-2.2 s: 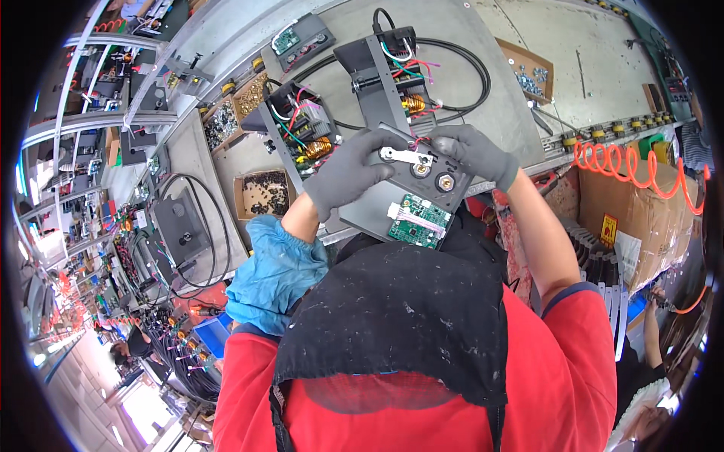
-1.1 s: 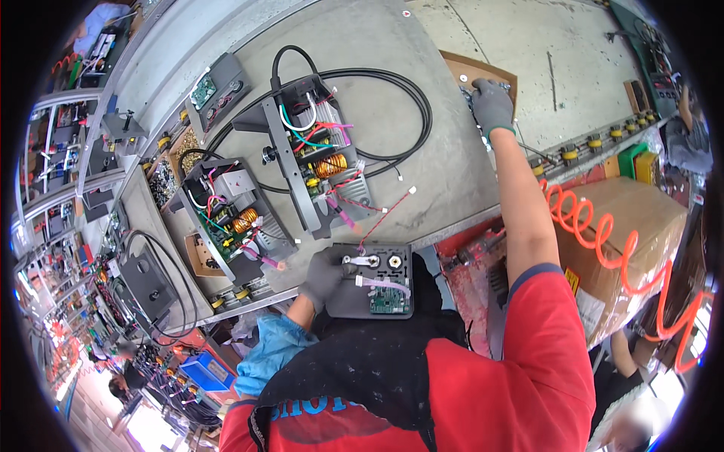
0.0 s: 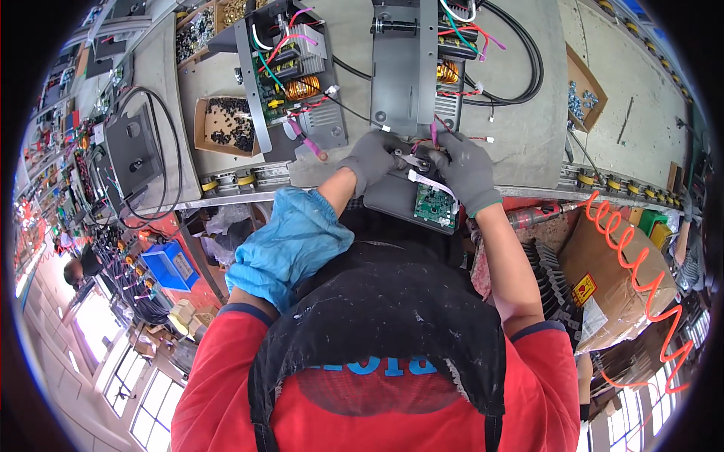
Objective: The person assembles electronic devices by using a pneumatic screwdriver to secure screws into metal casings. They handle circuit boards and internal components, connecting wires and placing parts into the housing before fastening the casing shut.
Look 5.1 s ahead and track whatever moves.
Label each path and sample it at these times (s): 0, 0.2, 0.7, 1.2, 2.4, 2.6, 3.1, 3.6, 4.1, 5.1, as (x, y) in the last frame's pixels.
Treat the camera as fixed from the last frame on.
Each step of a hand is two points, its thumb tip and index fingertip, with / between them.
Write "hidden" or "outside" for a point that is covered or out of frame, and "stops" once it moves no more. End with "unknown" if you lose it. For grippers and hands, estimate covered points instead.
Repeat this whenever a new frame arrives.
dark front panel with green circuit board: (414, 190) (420, 182) (421, 182) (414, 183) (415, 168) (412, 166) (410, 171) (399, 165) (405, 164) (409, 160)
small metal wrench: (412, 160) (415, 153) (414, 151) (406, 145) hidden hidden hidden hidden hidden hidden
left hand: (400, 165)/(405, 148) (401, 160)/(402, 141) (407, 160)/(402, 144) (398, 152)/(396, 135) (384, 125)/(389, 108) (384, 125)/(388, 110) (382, 127)/(388, 112) (377, 126)/(390, 117) (382, 128)/(392, 116) (386, 137)/(379, 116)
right hand: (438, 153)/(443, 140) (447, 154)/(448, 142) (451, 156)/(445, 143) (432, 149)/(428, 139) (421, 145)/(421, 140) (420, 147)/(420, 140) (413, 148)/(415, 139) (410, 144)/(416, 135) (428, 143)/(423, 132) (443, 171)/(439, 155)

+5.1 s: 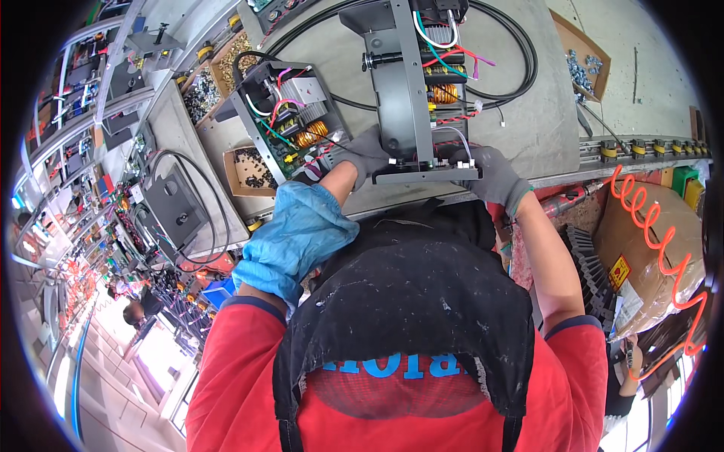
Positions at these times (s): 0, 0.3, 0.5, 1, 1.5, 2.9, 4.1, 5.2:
dark front panel with green circuit board: (428, 174) (427, 187) (424, 182) (424, 177) (410, 238) (397, 195) (412, 148) (412, 148)
open metal chassis with electronics and power cord: (415, 85) (415, 85) (415, 85) (422, 77) (503, 180) (460, 126) (480, 89) (480, 89)
left hand: (401, 157)/(391, 137) (390, 157)/(383, 138) (394, 166)/(395, 152) (384, 161)/(400, 149) (436, 200)/(454, 194) (414, 158)/(433, 165) (305, 196)/(314, 179) (230, 50)/(211, 42)
right hand: (460, 179)/(454, 164) (463, 184)/(452, 167) (467, 179)/(455, 161) (471, 27)/(463, 5) (583, 159)/(591, 153) (530, 73)/(540, 70) (644, 123)/(623, 99) (360, 201)/(365, 176)

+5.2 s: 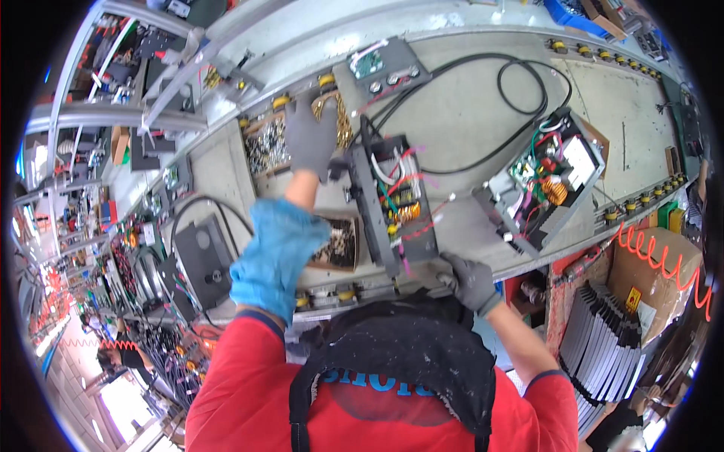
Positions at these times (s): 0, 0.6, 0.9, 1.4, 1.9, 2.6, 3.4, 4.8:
dark front panel with green circuit board: (388, 69) (402, 50) (443, 177) (413, 337) (389, 331) (403, 302) (417, 308) (428, 307)
left hand: (337, 111)/(312, 96) (382, 93)/(384, 79) (415, 244)/(408, 200) (406, 310)/(424, 299) (386, 316)/(396, 299) (397, 292)/(402, 281) (402, 271)/(406, 261) (424, 288)/(421, 275)
right hand: (440, 277)/(444, 254) (456, 167)/(451, 147) (455, 233)/(484, 190) (442, 334)/(437, 311) (438, 306)/(435, 292) (434, 285)/(435, 273) (447, 292)/(452, 276) (473, 284)/(475, 272)

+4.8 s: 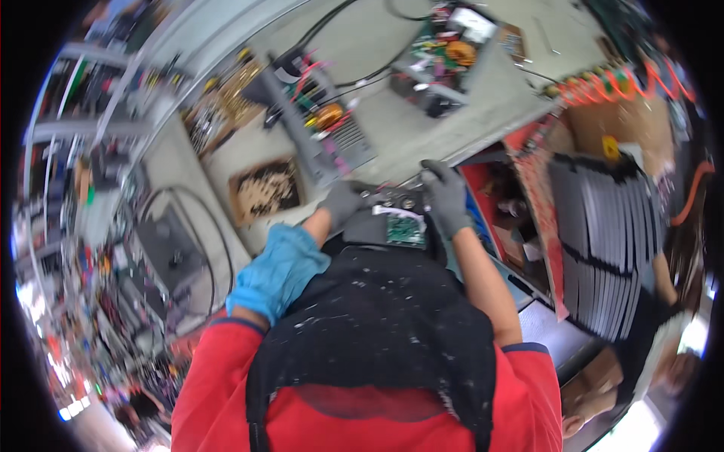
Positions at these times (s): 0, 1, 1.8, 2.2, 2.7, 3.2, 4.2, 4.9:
dark front panel with green circuit board: (387, 219) (371, 204) (361, 203) (347, 225) (347, 225) (348, 222) (337, 217) (349, 204)
left hand: (375, 201)/(370, 192) (346, 190)/(341, 181) (325, 184)/(327, 173) (310, 189)/(318, 181) (305, 188)/(320, 183) (306, 185)/(322, 180) (304, 181)/(314, 178) (316, 183)/(324, 177)
right hand: (421, 175)/(420, 164) (356, 178)/(354, 176) (354, 179)/(353, 179) (347, 191)/(350, 184) (348, 192)/(345, 185) (343, 194)/(343, 181) (337, 181)/(331, 166) (392, 150)/(386, 127)

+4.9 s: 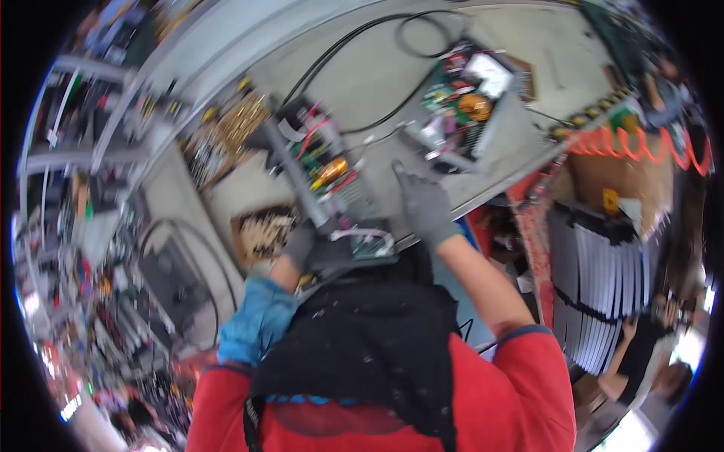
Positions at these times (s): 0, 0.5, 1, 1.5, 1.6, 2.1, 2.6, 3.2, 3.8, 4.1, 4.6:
dark front panel with green circuit board: (353, 245) (347, 247) (351, 253) (337, 250) (340, 248) (344, 244) (335, 245) (335, 236) (319, 235) (316, 242) (281, 296)
open metal chassis with electronics and power cord: (317, 164) (317, 164) (317, 164) (317, 164) (317, 164) (324, 180) (315, 172) (316, 175) (302, 165) (304, 170) (284, 214)
left hand: (322, 221)/(330, 215) (335, 238)/(328, 234) (330, 241)/(333, 238) (340, 243)/(343, 236) (341, 244)/(343, 238) (340, 251)/(344, 242) (334, 252)/(342, 236) (333, 254)/(345, 233) (325, 240)/(343, 229) (337, 260)/(341, 243) (320, 270)/(335, 264)
right hand: (403, 204)/(399, 178) (395, 250)/(381, 233) (354, 223)/(355, 213) (400, 229)/(381, 216) (398, 231)/(383, 220) (397, 241)/(389, 223) (394, 241)/(387, 221) (398, 231)/(385, 217) (396, 229)/(383, 210) (354, 90)/(331, 81) (327, 145)/(332, 135)

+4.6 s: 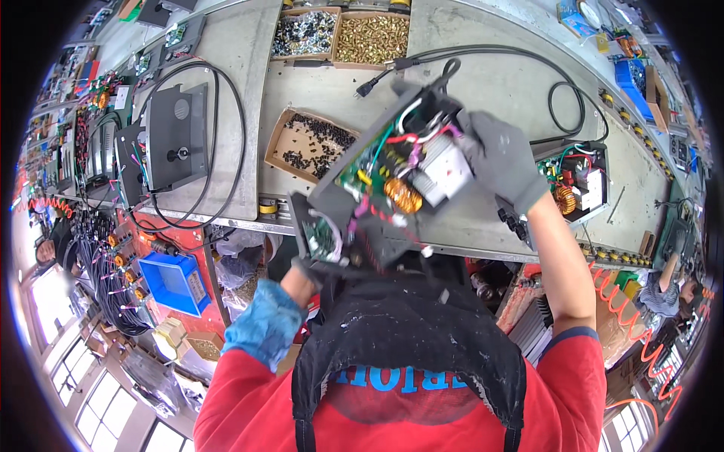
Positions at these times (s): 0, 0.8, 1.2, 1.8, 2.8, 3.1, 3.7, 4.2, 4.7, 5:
dark front panel with green circuit board: (317, 237) (436, 200) (428, 190) stops
open metal chassis with electronics and power cord: (396, 175) (480, 141) (476, 151) stops
red pneumatic screwdriver: hidden hidden hidden hidden hidden hidden hidden hidden (487, 294) (503, 281)
left hand: (345, 219)/(362, 222) (438, 197)/(436, 191) (350, 144)/(345, 132) (339, 131)/(340, 127) (358, 198)/(373, 201) (382, 208)/(396, 208) (497, 218)/(498, 220) (477, 250)/(478, 243) (436, 258)/(445, 240) (446, 250)/(435, 216)
right hand: (462, 137)/(469, 130) (510, 68)/(508, 54) (547, 85)/(540, 66) (566, 137)/(561, 114) (421, 260)/(400, 238) (446, 266)/(429, 243) (499, 250)/(495, 220) (504, 256)/(502, 226) (487, 307)/(495, 268) (484, 303)/(502, 270)

